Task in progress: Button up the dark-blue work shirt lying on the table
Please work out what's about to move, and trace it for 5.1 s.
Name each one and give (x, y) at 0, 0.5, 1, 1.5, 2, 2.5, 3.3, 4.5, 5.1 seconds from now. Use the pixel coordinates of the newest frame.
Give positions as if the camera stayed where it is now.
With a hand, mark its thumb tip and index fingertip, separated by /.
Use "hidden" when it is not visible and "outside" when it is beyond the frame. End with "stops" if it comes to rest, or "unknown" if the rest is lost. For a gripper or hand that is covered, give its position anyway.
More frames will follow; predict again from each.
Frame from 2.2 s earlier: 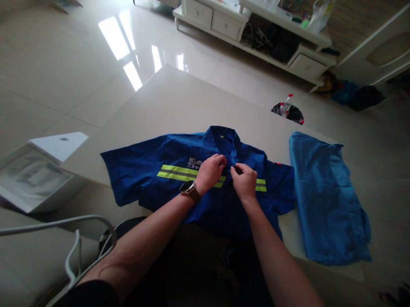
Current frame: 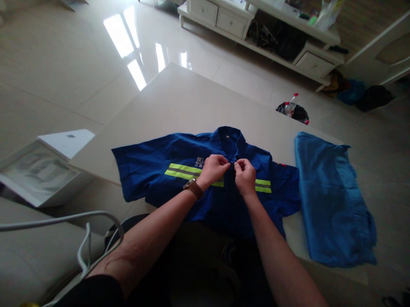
dark-blue work shirt with yellow reflective stripes: (222, 191) (218, 190) (219, 190) (217, 178) (219, 166) (213, 164) (213, 158) (220, 169) (221, 169)
left hand: (229, 165)/(229, 167) (222, 172)/(228, 162) (226, 177)/(231, 163) (223, 156)/(232, 149) (224, 182)/(220, 178) (207, 182)/(202, 183) (201, 191)/(206, 177) (227, 113)/(231, 110) (249, 134)/(256, 126)
right hand: (236, 162)/(235, 164) (241, 159)/(246, 157) (245, 149)/(246, 148) (242, 139)/(243, 130) (242, 133)/(242, 125) (223, 169)/(219, 158) (222, 165)/(222, 153) (252, 126)/(253, 121) (288, 142)/(286, 142)

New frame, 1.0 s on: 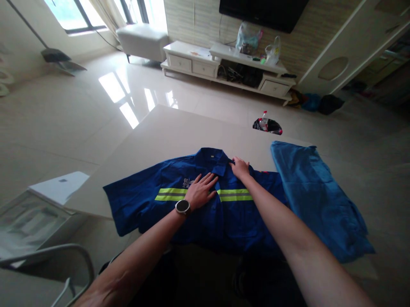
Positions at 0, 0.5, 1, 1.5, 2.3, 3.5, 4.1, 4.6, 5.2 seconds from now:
dark-blue work shirt with yellow reflective stripes: (213, 206) (209, 195) (209, 183) (203, 182) (201, 177) (212, 186) stops
left hand: (216, 192)/(219, 178) (210, 174)/(217, 166) (215, 197)/(211, 194) (199, 201)/(195, 203) (195, 210)/(198, 196) (209, 136)/(212, 133) (230, 150)/(235, 143) (230, 154)/(235, 147) (231, 154)/(235, 149)
right hand: (230, 163)/(231, 162) (225, 156)/(224, 148) (224, 150)/(223, 144) (213, 186)/(207, 176) (212, 182)/(210, 171) (233, 143)/(233, 139) (265, 151)/(264, 151) (269, 170)/(273, 171) (275, 168)/(279, 167)

